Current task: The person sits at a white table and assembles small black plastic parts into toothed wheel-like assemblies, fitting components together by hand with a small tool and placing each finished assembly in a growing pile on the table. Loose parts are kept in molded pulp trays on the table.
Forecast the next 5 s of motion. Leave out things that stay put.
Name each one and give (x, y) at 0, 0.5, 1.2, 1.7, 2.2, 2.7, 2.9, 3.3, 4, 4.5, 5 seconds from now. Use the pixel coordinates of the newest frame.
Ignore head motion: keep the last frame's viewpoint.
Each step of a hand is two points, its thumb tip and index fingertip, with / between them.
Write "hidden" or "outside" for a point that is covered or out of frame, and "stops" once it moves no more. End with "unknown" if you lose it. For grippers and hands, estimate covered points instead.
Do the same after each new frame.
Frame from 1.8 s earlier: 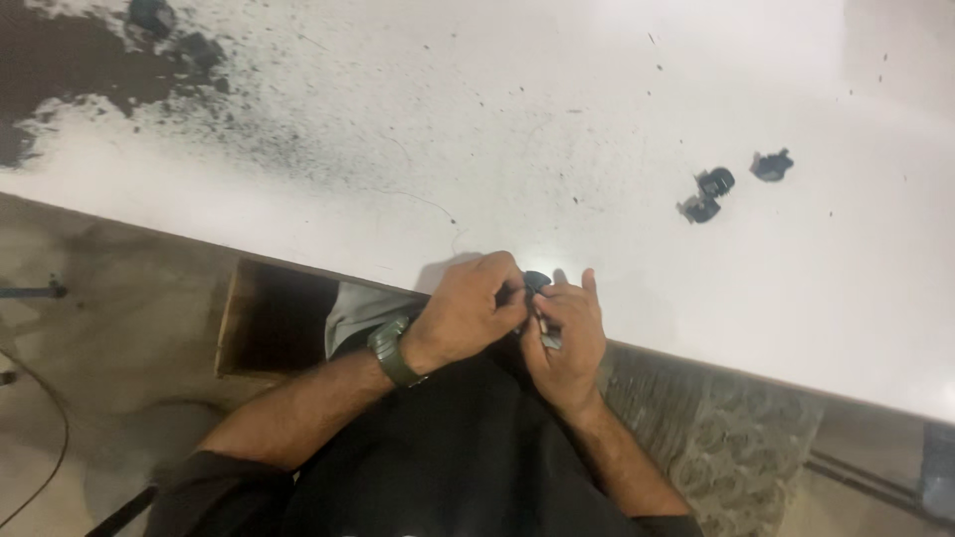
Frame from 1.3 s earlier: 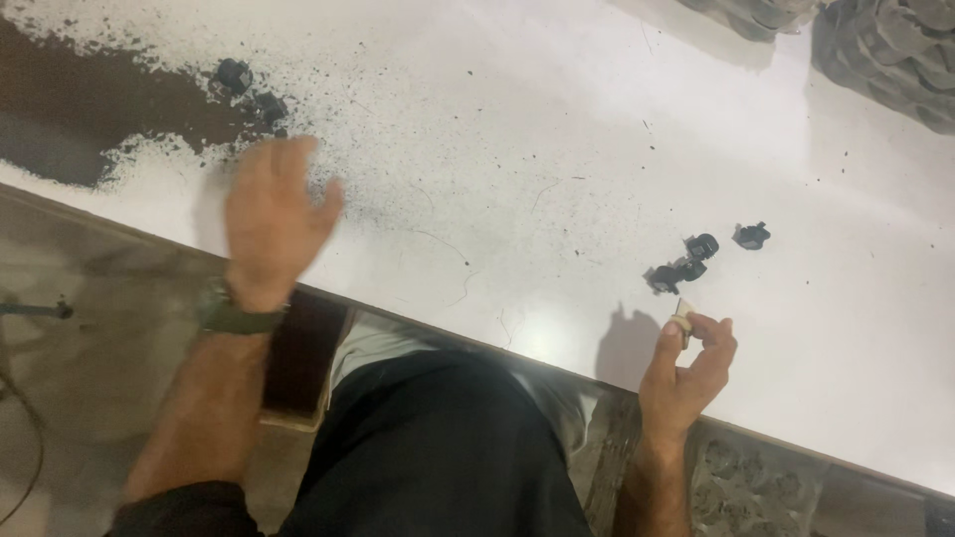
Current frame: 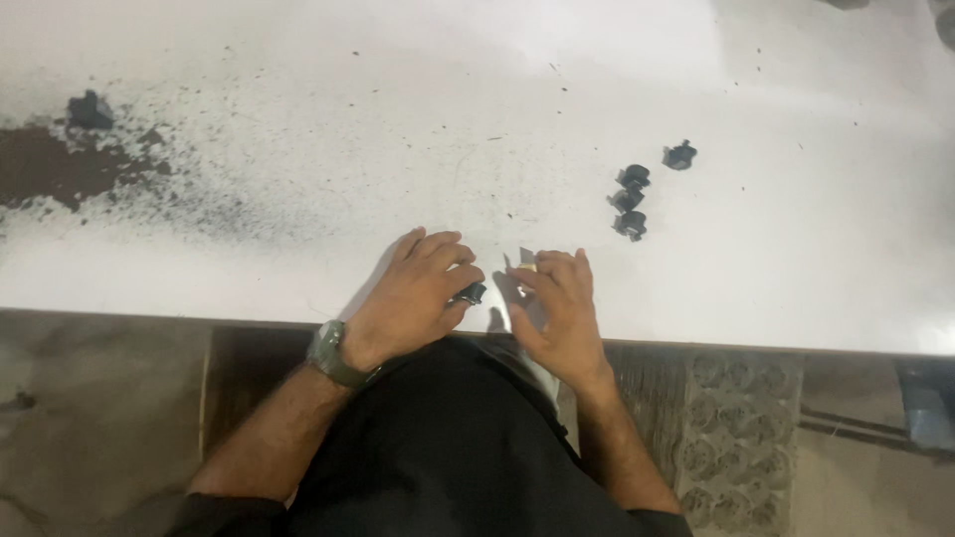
small blade tool with taped handle: (527, 267) (509, 279) (488, 338) (494, 340) (491, 338) (489, 340) (492, 350) (488, 355) (513, 285) (488, 284) (483, 283)
small black plastic bobbin: (470, 292) (486, 292) (479, 297) (476, 299) (475, 301) (474, 302) (473, 304) (470, 307) (471, 302) (463, 306) (460, 309)
left hand: (456, 303)/(468, 280) (458, 313)/(476, 290) (461, 314)/(462, 300) (463, 319)/(464, 305) (460, 320)/(464, 311) (459, 315)/(457, 304) (458, 313)/(457, 304) (459, 316)/(457, 307) (454, 311)/(452, 281) (441, 310)/(443, 301) (445, 306)/(445, 297)
right hand: (514, 308)/(512, 276) (482, 314)/(499, 290) (483, 333)/(492, 319) (483, 334)/(489, 324) (481, 332)/(487, 318) (480, 335)/(485, 323) (480, 340)/(484, 330) (478, 338)/(478, 330) (485, 324)/(495, 296) (462, 326)/(477, 297) (462, 328)/(472, 299)

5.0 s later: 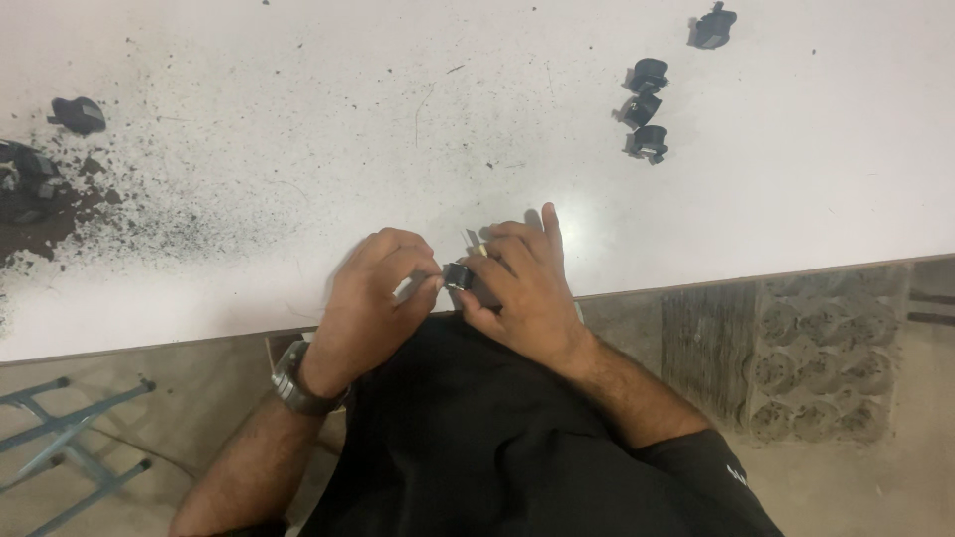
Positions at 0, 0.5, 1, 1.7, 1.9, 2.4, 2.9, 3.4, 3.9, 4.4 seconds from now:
small blade tool with taped handle: (477, 243) (485, 301) (490, 310) (616, 198) (586, 204) (557, 214) (483, 217) (472, 233) (474, 238) (477, 295)
small black plastic bobbin: (458, 276) (465, 273) (475, 273) (622, 126) stops
small black plastic bobbin: (79, 115) (79, 115) (79, 115) (79, 115) (154, 138) (306, 185) (436, 250) (450, 255) stops
left hand: (434, 281)/(430, 273) (444, 288)/(430, 288) (454, 293)/(440, 288) (255, 195)/(231, 186) (153, 129)/(65, 88) (323, 181)/(303, 183) (430, 250)/(422, 228) (425, 276)/(429, 258) (431, 282)/(428, 269) (434, 287)/(426, 277)
right hand: (463, 297)/(466, 265) (481, 304)/(482, 288) (482, 300)/(480, 292) (601, 209)/(619, 191) (584, 218)/(602, 197) (567, 234)/(557, 224) (454, 283)/(468, 228) (454, 278)/(465, 249) (455, 285)/(465, 255) (476, 298)/(481, 283)

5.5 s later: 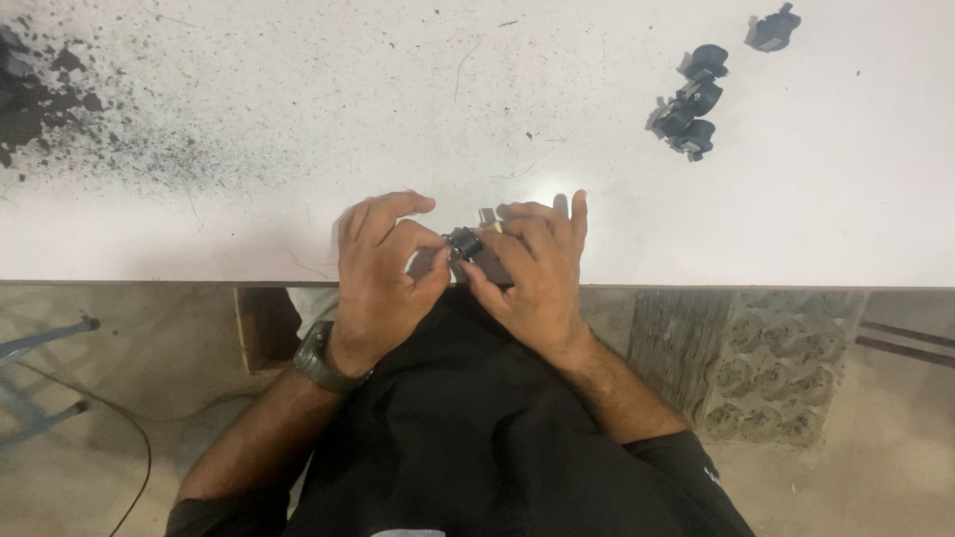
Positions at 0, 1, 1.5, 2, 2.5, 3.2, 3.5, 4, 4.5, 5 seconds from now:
small blade tool with taped handle: (491, 222) (486, 225) (490, 282) (488, 282) (485, 279) (489, 279) (492, 276) (490, 295) (496, 278) (498, 277)
left hand: (444, 254)/(434, 246) (442, 266)/(443, 259) (441, 263)/(437, 261) (443, 265)/(451, 261) (443, 265)/(450, 258) (452, 263)/(451, 257) (444, 265)/(446, 258) stops
right hand: (466, 267)/(479, 232) (461, 270)/(474, 234) (483, 282)/(495, 273) (479, 281)/(487, 272) (480, 279)/(482, 271) (483, 276)/(487, 270) (487, 272)/(491, 267) (486, 289)/(495, 287) (490, 273)/(493, 271) (493, 271)/(494, 270)

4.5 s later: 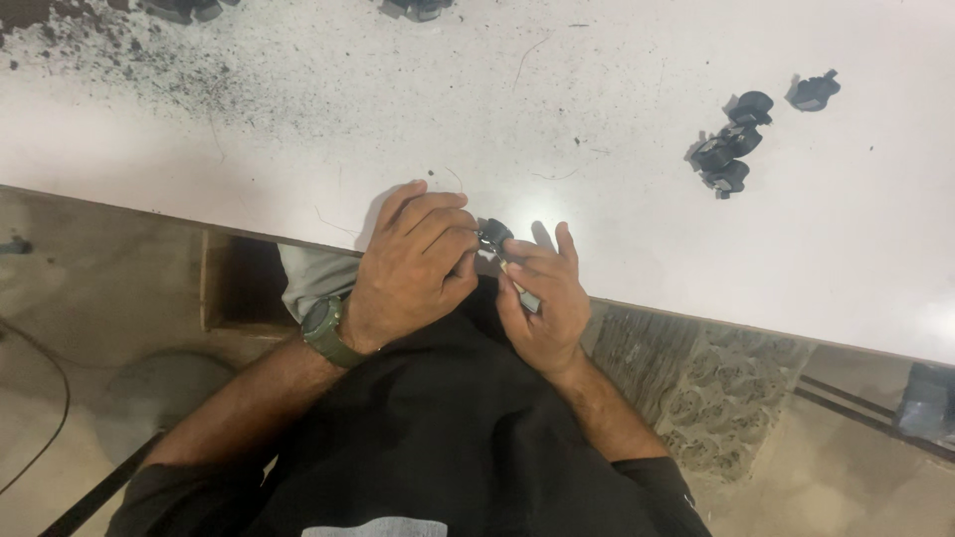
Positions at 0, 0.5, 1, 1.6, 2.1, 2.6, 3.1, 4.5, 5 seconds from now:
small blade tool with taped handle: (512, 277) (514, 277) (506, 266) (520, 205) (511, 218) (510, 220) (516, 290) (608, 229) (594, 228)
small black plastic bobbin: (494, 236) (494, 234) (491, 228) (485, 231) (484, 244) (483, 248) (501, 244) (688, 165) (688, 165)
black toothed wheel with metal hub: (418, 4) (418, 4) (418, 4) (418, 4) (418, 4) (418, 4) (418, 4) outside (452, 184)
left hand: (466, 252)/(470, 243) (467, 250)/(469, 243) (466, 247)/(467, 237) (457, 251)/(461, 217) (454, 251)/(459, 241) (461, 249)/(461, 243) (479, 257)/(472, 252) outside (461, 234)/(469, 95)
right hand: (505, 272)/(513, 271) (508, 270)/(514, 269) (503, 265)/(509, 262) (489, 259)/(509, 220) (479, 265)/(498, 235) (480, 269)/(497, 237) (507, 290)/(528, 283) (604, 235)/(619, 220) (589, 240)/(607, 219)

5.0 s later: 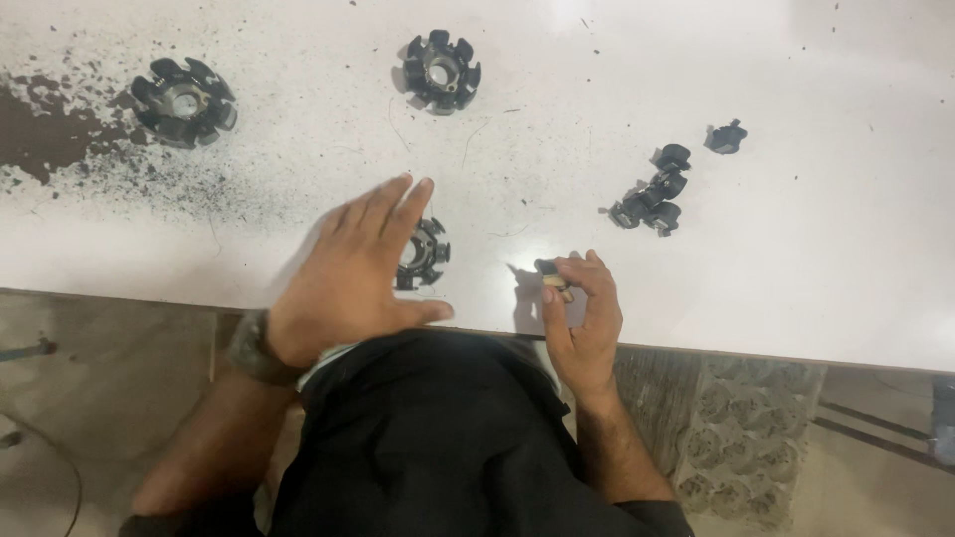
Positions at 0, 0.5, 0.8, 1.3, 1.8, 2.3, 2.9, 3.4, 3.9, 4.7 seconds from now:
small blade tool with taped handle: (552, 277) (496, 292) (466, 289) (465, 306) (462, 303) (464, 307) (476, 292) (476, 285) (475, 288) (461, 299)
black toothed wheel with metal hub: (410, 254) (426, 291) (426, 283) (421, 288) (423, 287) (427, 284) (422, 287) (425, 286) (432, 290) (432, 290)
left hand: (433, 295)/(422, 179) (440, 328)/(440, 279) (438, 293)/(423, 267) (426, 292)/(419, 277) (429, 287)/(420, 278) (428, 282)/(421, 274) (415, 282)/(398, 260) (420, 270)/(420, 248) (424, 281)/(428, 260) (416, 285)/(412, 271)
right hand: (550, 289)/(562, 268) (494, 298)/(505, 279) (461, 292)/(469, 272) (453, 303)/(453, 284) (453, 301)/(453, 284) (456, 300)/(451, 286) (468, 286)/(473, 276) (464, 280)/(469, 268) (463, 285)/(467, 274) (452, 299)/(453, 287)

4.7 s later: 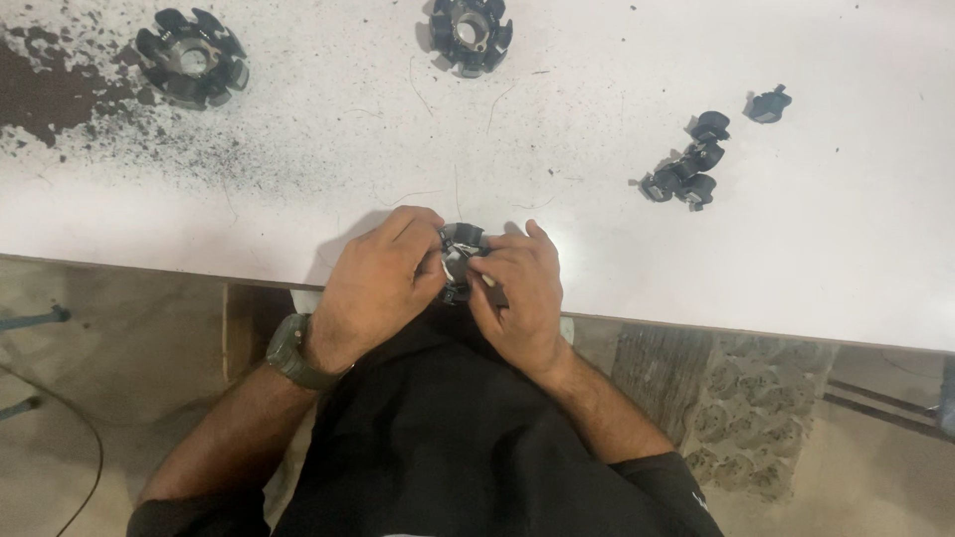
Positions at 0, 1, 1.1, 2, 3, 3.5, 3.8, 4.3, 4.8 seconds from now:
small blade tool with taped handle: (482, 273) (676, 226) (673, 230) (533, 255) (517, 266) (522, 267) (518, 270) (540, 259) (528, 258)
black toothed wheel with metal hub: (454, 263) (652, 223) stops
black toothed wheel with metal hub: (469, 30) (483, 74) (486, 112) (481, 246) (482, 247) (483, 246) (484, 246) (488, 250) (478, 251)
left hand: (436, 257)/(432, 242) (510, 111)/outside (502, 169)/(490, 36) (429, 256)/(414, 252) (481, 254)/(482, 239) (485, 245)/(479, 240) (486, 249)/(481, 243) (478, 236)/(478, 207) (470, 237)/(475, 216)
right hand: (473, 272)/(475, 260) (668, 223)/(684, 213) (664, 226)/(680, 217) (522, 251)/(531, 238) (509, 265)/(516, 250) (512, 264)/(518, 250) (510, 262)/(512, 251) (528, 253)/(537, 244) (515, 253)/(522, 241)

